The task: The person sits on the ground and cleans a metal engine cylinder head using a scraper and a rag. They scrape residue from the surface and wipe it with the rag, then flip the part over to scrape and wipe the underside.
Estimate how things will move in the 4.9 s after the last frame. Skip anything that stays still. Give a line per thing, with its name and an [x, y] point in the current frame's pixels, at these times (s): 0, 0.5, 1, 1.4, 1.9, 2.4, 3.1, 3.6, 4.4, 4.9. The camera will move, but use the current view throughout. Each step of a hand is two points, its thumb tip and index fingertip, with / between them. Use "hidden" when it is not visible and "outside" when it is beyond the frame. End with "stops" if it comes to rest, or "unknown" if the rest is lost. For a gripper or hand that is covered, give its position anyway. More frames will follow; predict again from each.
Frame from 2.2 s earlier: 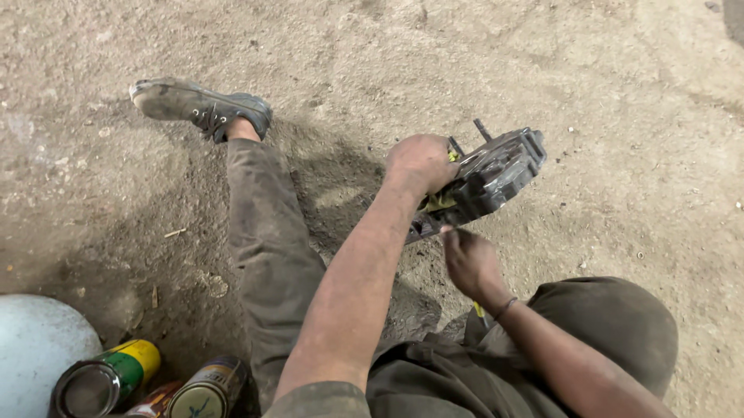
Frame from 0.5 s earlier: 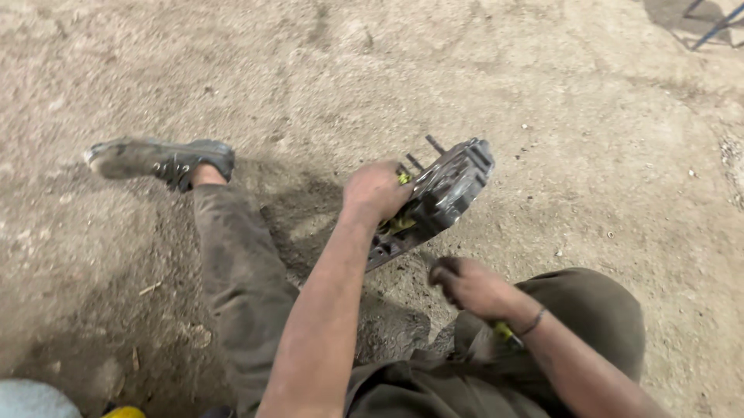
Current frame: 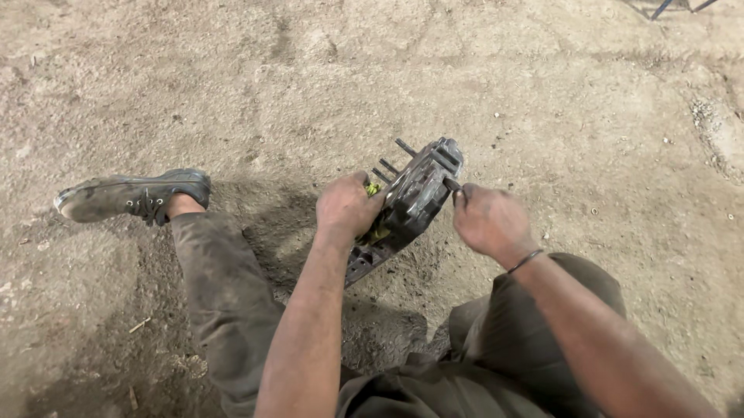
scraper with yellow-black handle: [468, 200] [464, 210] [464, 216] [467, 210] [469, 207] [470, 208] [461, 222] [460, 221] [458, 218] [455, 223]
right hand: [457, 196]/[466, 216] [456, 206]/[464, 224] [458, 210]/[466, 227] [464, 210]/[470, 228] [463, 211]/[470, 227] [465, 206]/[468, 225] [457, 209]/[469, 229] [455, 208]/[465, 223] [451, 217]/[460, 229] [443, 224]/[455, 238]

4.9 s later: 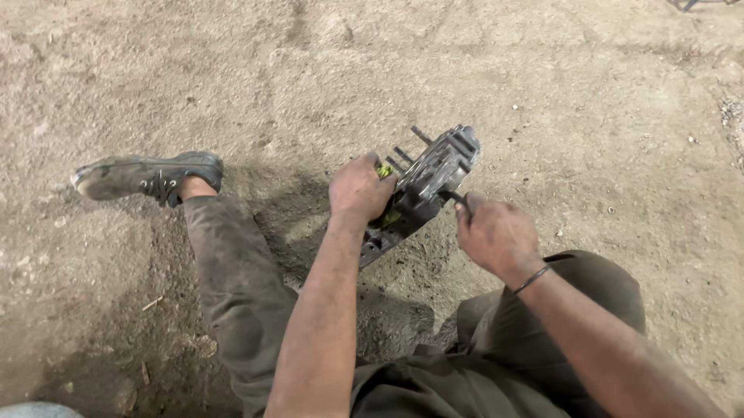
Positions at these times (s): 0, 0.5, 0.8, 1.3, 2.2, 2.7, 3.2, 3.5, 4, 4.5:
scraper with yellow-black handle: [470, 209] [448, 239] [462, 220] [458, 219] [460, 212] [464, 208] [464, 206] [479, 239] stops
right hand: [458, 210]/[468, 225] [436, 226]/[450, 237] [456, 217]/[468, 223] [448, 211]/[462, 222] [451, 213]/[465, 224] [448, 205]/[461, 220] [456, 204]/[464, 222] [453, 216]/[461, 233] [466, 214]/[478, 217] [468, 216]/[468, 224]

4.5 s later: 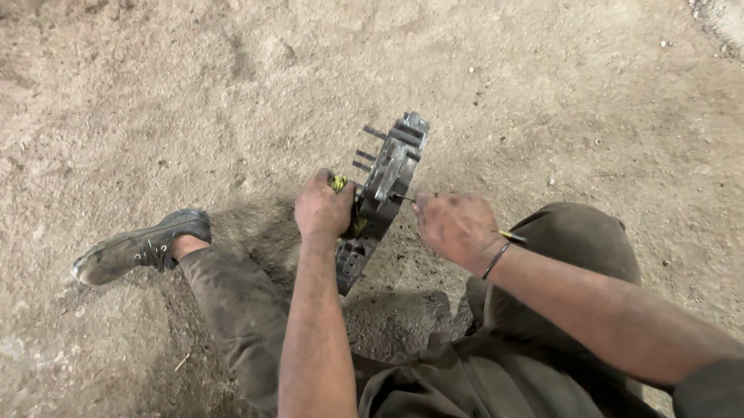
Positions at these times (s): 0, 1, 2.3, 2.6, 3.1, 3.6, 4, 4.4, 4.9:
scraper with yellow-black handle: [451, 217] [449, 219] [443, 223] [444, 224] [443, 207] [441, 208] [447, 212] [442, 210] [442, 200]
right hand: [426, 200]/[433, 207] [432, 199]/[432, 194] [428, 205]/[424, 191] [422, 204]/[414, 193] [430, 194]/[437, 204] [427, 207]/[435, 212] [435, 210]/[435, 213] [433, 210]/[441, 210] [437, 201]/[443, 206]

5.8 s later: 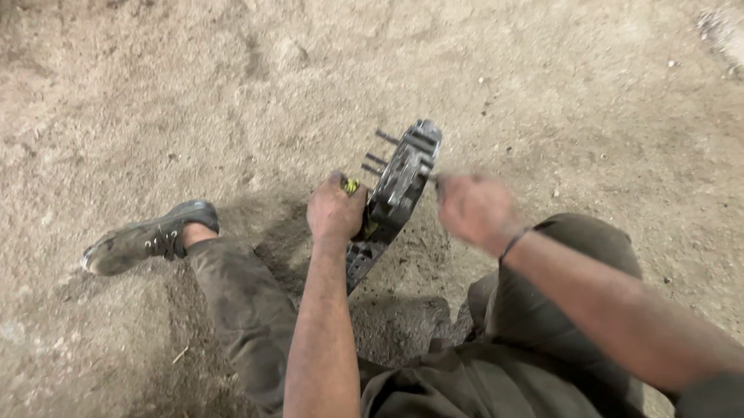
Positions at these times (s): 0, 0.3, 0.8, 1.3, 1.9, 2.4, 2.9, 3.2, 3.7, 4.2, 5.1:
metal engine cylinder head: [393, 201] [393, 199] [392, 199] [392, 199] [395, 195] [397, 179] [397, 172] [384, 185] [392, 176] [436, 158] [440, 171]
scraper with yellow-black handle: [453, 192] [451, 186] [449, 176] [456, 199] [478, 158] [460, 160] [459, 156] [457, 158] [466, 153] [467, 184] [466, 198]
yellow-green rag: [350, 187] [350, 186] [351, 185] [349, 184] [347, 184] [418, 123] [392, 221] [334, 266] [348, 256] [410, 225] [387, 247]
left hand: [366, 185]/[342, 177] [366, 184]/[344, 179] [364, 186]/[345, 183] [364, 184]/[344, 177] [361, 180]/[341, 180] [452, 151]/[449, 123] [392, 235]/[385, 212] [351, 277]/[315, 261] [361, 251]/[327, 241] [411, 219]/[399, 205] [404, 253]/[365, 221]
right hand: [449, 184]/[453, 200] [455, 184]/[453, 186] [451, 184]/[452, 184] [437, 197]/[434, 201] [449, 134]/[451, 135] [455, 103]/[435, 122] [444, 126]/[456, 108] [439, 131]/[452, 114] [447, 115]/[444, 114] [482, 132]/[465, 143] [464, 156]/[461, 168]

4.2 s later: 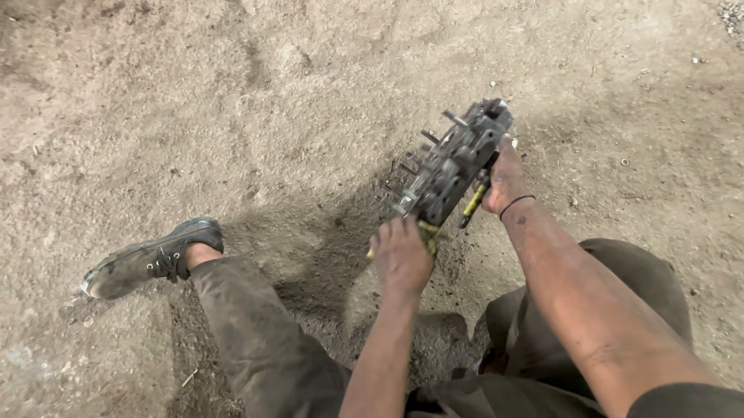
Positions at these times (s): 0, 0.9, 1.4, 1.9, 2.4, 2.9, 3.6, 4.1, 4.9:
metal engine cylinder head: [450, 166] [454, 177] [404, 230] [381, 236] [393, 235] [393, 235] [393, 235] [384, 235] [373, 229]
scraper with yellow-black handle: [482, 189] [482, 201] [439, 232] [437, 233] [392, 339] [395, 382] [417, 336] [447, 235] [394, 204]
yellow-green rag: [423, 237] [399, 257] [357, 314] [339, 318] [333, 340] [318, 338] [378, 311] [403, 238] [380, 190]
left hand: [424, 230]/[410, 215] [417, 264]/[375, 230] [377, 311]/[346, 291] [357, 312]/[324, 289] [329, 338]/[316, 312] [284, 312]/[304, 318] [361, 330]/[381, 304] [343, 315]/[336, 299] [346, 315]/[315, 293]
right hand: [499, 133]/[481, 146] [479, 156]/[476, 169] [422, 197]/[418, 212] [409, 201]/[416, 202] [367, 345]/[364, 323] [391, 398]/[394, 379] [379, 322]/[379, 304] [411, 224]/[423, 212] [367, 215]/[358, 208]

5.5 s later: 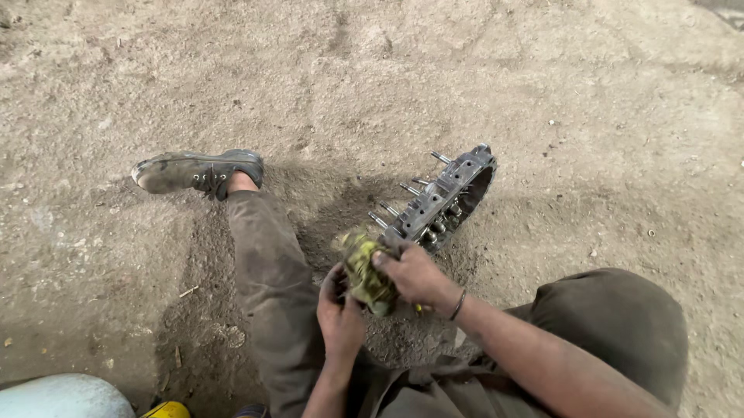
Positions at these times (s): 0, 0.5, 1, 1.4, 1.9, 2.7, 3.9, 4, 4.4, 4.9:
metal engine cylinder head: [435, 209] [435, 209] [435, 209] [435, 209] [407, 228] [422, 233] [385, 206] stops
scraper with yellow-black handle: [407, 282] [431, 311] [477, 402] [482, 274] [458, 156] [486, 173] [485, 239] [477, 243] [460, 241] [453, 245]
yellow-green rag: [366, 268] [374, 298] [244, 332] [234, 363] [333, 255] [356, 265] [312, 270] [309, 273] [316, 277] [255, 248]
left hand: [354, 283]/[343, 262] [361, 285]/[367, 273] [214, 333]/[214, 309] [219, 364]/[203, 342] [342, 261]/[346, 259] [372, 276]/[356, 263] [299, 256]/[320, 241] [298, 263]/[320, 255] [307, 270]/[322, 265] [240, 242]/[248, 237]
right hand: [376, 257]/[374, 251] [395, 288]/[391, 302] outside/[436, 378] [462, 287]/[470, 256] [446, 162]/[462, 155] [476, 176]/[488, 167] [474, 237]/[477, 236] [475, 244]/[475, 237] [455, 239]/[456, 236] [453, 247]/[452, 237]

